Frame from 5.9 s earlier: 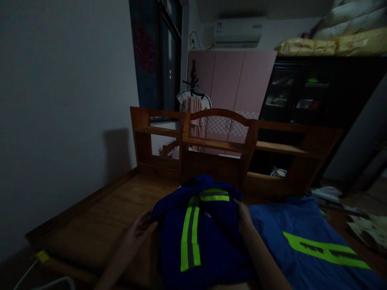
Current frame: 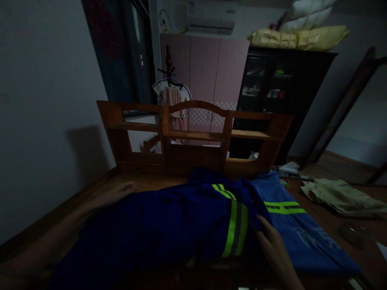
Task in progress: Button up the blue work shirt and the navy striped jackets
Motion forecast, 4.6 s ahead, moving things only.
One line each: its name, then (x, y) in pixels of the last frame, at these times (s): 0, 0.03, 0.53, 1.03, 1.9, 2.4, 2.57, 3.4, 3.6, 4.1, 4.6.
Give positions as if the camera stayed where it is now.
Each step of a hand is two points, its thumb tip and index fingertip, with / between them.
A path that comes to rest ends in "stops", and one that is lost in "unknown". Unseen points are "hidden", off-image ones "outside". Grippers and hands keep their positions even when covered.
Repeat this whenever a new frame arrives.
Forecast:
navy jacket with neon reflective stripes: (178, 226) (178, 226) (184, 229) (201, 226) (177, 212) (173, 221) (172, 218) (177, 209) (177, 206) (180, 206) (179, 208)
right hand: (256, 230)/(251, 217) (259, 225)/(254, 213) (261, 209)/(256, 205) (268, 209)/(266, 208) (264, 195)/(258, 188) (242, 208)/(237, 198) (231, 204)/(229, 195) (218, 208)/(217, 203) (218, 204)/(218, 201) (218, 201)/(217, 199) (218, 200)/(216, 198)

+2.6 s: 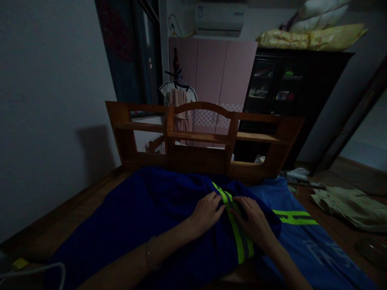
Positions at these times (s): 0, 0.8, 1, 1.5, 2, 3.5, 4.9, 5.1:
navy jacket with neon reflective stripes: (172, 222) (178, 212) (178, 209) (181, 210) (180, 211) (179, 211) (178, 212) (181, 221)
left hand: (223, 206)/(223, 202) (217, 213)/(217, 209) (219, 212)/(217, 206) (219, 209)/(217, 206) (217, 202)/(215, 201) (217, 205)/(221, 201) (219, 206)/(214, 203) (210, 212)/(205, 208)
right hand: (234, 210)/(232, 201) (220, 213)/(220, 208) (221, 209)/(221, 205) (221, 206)/(220, 204) (221, 205)/(219, 202) (222, 204)/(221, 199) (223, 202)/(223, 201) (224, 204)/(225, 204)

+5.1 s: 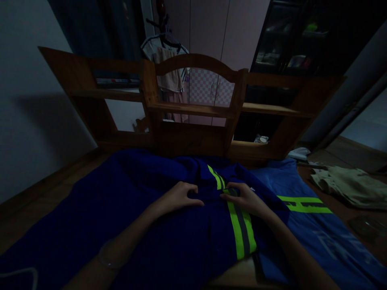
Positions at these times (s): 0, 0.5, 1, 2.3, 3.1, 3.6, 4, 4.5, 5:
left hand: (204, 206)/(198, 199) (192, 193)/(193, 192) (189, 206)/(191, 199) (187, 215)/(188, 209) (184, 207)/(188, 201) (186, 205)/(187, 199) (187, 203)/(188, 198) (187, 204)/(189, 196) (191, 203)/(191, 195)
right hand: (223, 196)/(224, 194) (231, 186)/(232, 186) (225, 182)/(223, 170) (192, 213)/(190, 209) (189, 206)/(189, 203) (191, 203)/(190, 202) (189, 202)/(190, 200) (192, 200)/(192, 198) (191, 196)/(193, 196)

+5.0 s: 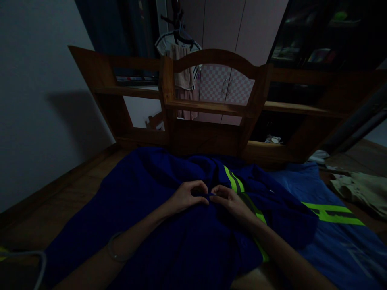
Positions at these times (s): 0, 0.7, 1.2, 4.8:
left hand: (210, 203)/(209, 194) (208, 195)/(208, 191) (207, 195)/(208, 191) unknown
right hand: (211, 196)/(212, 196) (210, 196)/(211, 191) (212, 196)/(212, 191) (214, 205)/(217, 207)

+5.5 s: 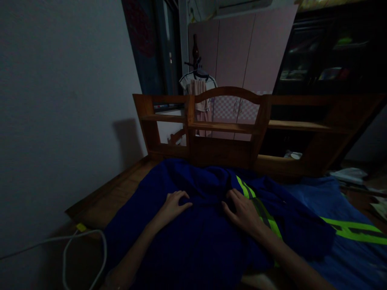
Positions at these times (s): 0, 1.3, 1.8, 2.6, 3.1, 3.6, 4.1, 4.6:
left hand: (191, 204)/(189, 200) (186, 212)/(185, 209) (185, 212)/(185, 208) (185, 214)/(184, 210) stops
right hand: (226, 203)/(227, 201) (190, 210)/(190, 208) (190, 207)/(190, 208) (189, 209)/(188, 208) (189, 209)/(186, 204) stops

